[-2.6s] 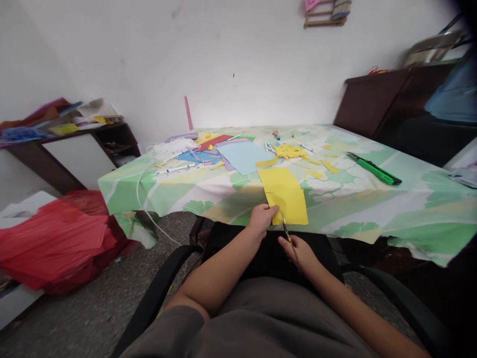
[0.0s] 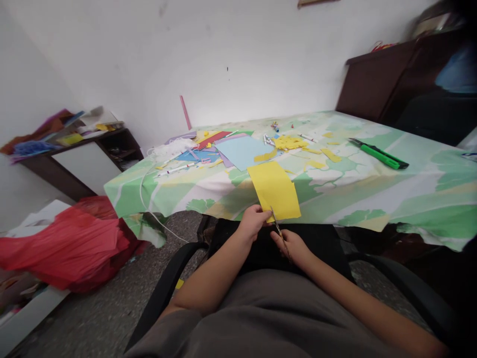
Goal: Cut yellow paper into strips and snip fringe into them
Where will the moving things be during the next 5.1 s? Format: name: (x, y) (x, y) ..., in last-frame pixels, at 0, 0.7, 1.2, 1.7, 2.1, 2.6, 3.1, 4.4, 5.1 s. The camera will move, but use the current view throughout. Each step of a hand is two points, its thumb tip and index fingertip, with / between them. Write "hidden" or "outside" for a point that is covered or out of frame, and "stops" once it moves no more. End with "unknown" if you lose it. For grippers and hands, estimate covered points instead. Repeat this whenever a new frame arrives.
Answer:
left hand: (275, 211)/(271, 211) (276, 209)/(271, 209) (268, 199)/(267, 202) (271, 202)/(269, 205) (273, 206)/(272, 209) (275, 205)/(273, 208) (278, 209)/(276, 211) (272, 203)/(270, 205) (272, 202)/(269, 202)
right hand: (269, 233)/(276, 244) (272, 235)/(279, 243) (270, 237)/(281, 243) (272, 228)/(278, 241) (270, 230)/(275, 242) (269, 235)/(274, 241) (271, 231)/(270, 231) (269, 234)/(275, 240) (268, 235)/(274, 237)

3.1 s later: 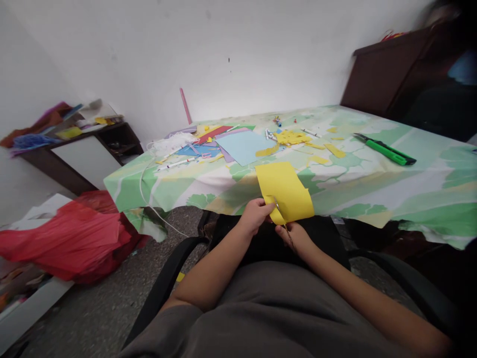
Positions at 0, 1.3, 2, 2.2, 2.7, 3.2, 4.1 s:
gold-handled scissors: (285, 226) (285, 230) (286, 229) (285, 228) (285, 232) (340, 195) (281, 169)
yellow paper sheet: (285, 190) (273, 193) (275, 193) (283, 192) (277, 189) (263, 197) (259, 205)
left hand: (279, 205)/(278, 207) (274, 199)/(271, 201) (274, 198)/(270, 199) (274, 197)/(271, 197) (269, 194)/(267, 193) (269, 193)/(267, 192) (281, 196)/(277, 196)
right hand: (272, 227)/(271, 228) (270, 231)/(276, 236) (269, 231)/(275, 234) (269, 231)/(275, 235) (271, 232)/(280, 239) (325, 191)/(323, 205) (274, 177)/(286, 171)

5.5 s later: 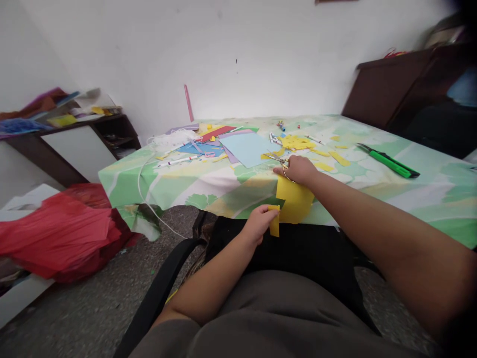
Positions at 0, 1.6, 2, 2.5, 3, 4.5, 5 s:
gold-handled scissors: (282, 163) (381, 124) (321, 183) (319, 187) (329, 196) (354, 206) (342, 203)
yellow paper sheet: (296, 199) (352, 157) stops
yellow paper strip: (274, 220) (281, 178) (282, 195) (288, 202) (299, 206) (312, 197) (297, 209)
left hand: (280, 213)/(281, 213) (293, 162)/(292, 165) (300, 176)/(302, 182) (302, 183)/(304, 191) (313, 193)/(317, 202) (333, 205)/(337, 218) (318, 196)/(318, 212)
right hand: (273, 170)/(288, 167) (363, 132)/(371, 141) (310, 203)/(328, 195) (308, 206)/(326, 198) (318, 217)/(332, 206) (343, 234)/(370, 224) (327, 230)/(350, 218)

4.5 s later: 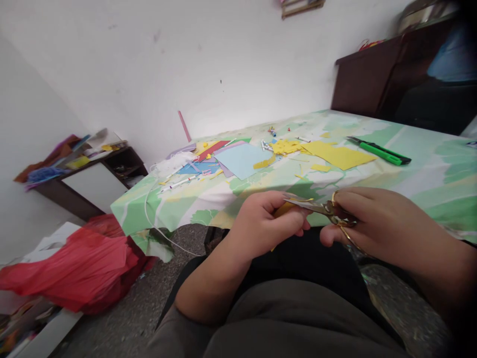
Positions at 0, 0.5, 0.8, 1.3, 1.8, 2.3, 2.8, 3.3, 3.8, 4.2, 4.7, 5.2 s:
gold-handled scissors: (328, 210) (320, 208) (318, 214) (315, 218) (310, 217) (308, 214) (310, 215) (309, 214) (310, 214) (308, 215) stops
yellow paper strip: (285, 209) (274, 221) (278, 227) (284, 210) (277, 210) (274, 211) (272, 227) (273, 227) (274, 228) (270, 228) (271, 229) (273, 230)
left hand: (303, 214)/(307, 227) (290, 207)/(293, 221) (293, 213)/(295, 223) (292, 215)/(296, 232) (286, 221)/(291, 233) (290, 216)/(294, 217) (285, 210)/(293, 216) (287, 206)/(291, 217) (287, 208)/(291, 219) (285, 212)/(292, 214) (285, 210)/(289, 220) (284, 208)/(289, 221)
right hand: (319, 239)/(347, 225) (308, 236)/(332, 220) (310, 238)/(326, 226) (301, 243)/(324, 233) (298, 241)/(325, 232) (299, 238)/(327, 228) (299, 240)/(322, 227) (297, 235)/(319, 226) (298, 235)/(324, 228) (298, 235)/(323, 227) (299, 235)/(325, 226) (297, 237)/(321, 228)

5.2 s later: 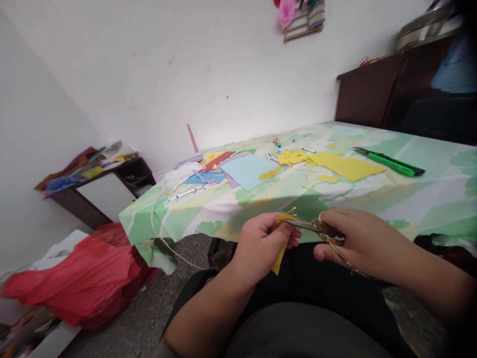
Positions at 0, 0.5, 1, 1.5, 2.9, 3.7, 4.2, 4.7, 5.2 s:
gold-handled scissors: (317, 228) (323, 220) (331, 215) (325, 225) (320, 228) (320, 228) (322, 228) (319, 227) (317, 227)
yellow paper strip: (282, 242) (284, 235) (285, 229) (288, 229) (280, 232) (285, 233) stops
left hand: (293, 219)/(298, 232) (300, 216)/(302, 229) (298, 207)/(300, 220) (301, 216)/(302, 232) (289, 218)/(293, 233) (296, 220)/(298, 236) stops
right hand: (307, 250)/(332, 241) (313, 239)/(344, 236) (317, 238)/(342, 231) (314, 245)/(336, 239) (309, 249)/(332, 241) (307, 245)/(334, 243) (308, 244)/(335, 242) (309, 246)/(330, 241) (306, 247)/(336, 244)

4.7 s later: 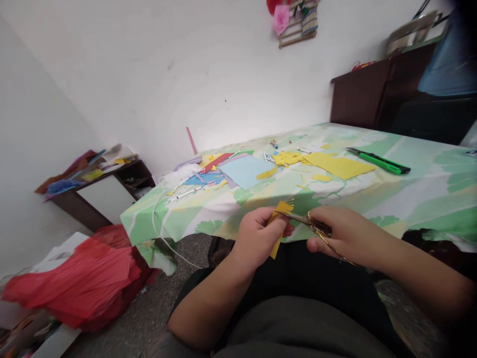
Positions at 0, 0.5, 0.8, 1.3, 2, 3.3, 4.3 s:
yellow paper strip: (279, 228) (278, 228) (278, 227) (278, 226) (276, 227) (279, 221) (279, 216)

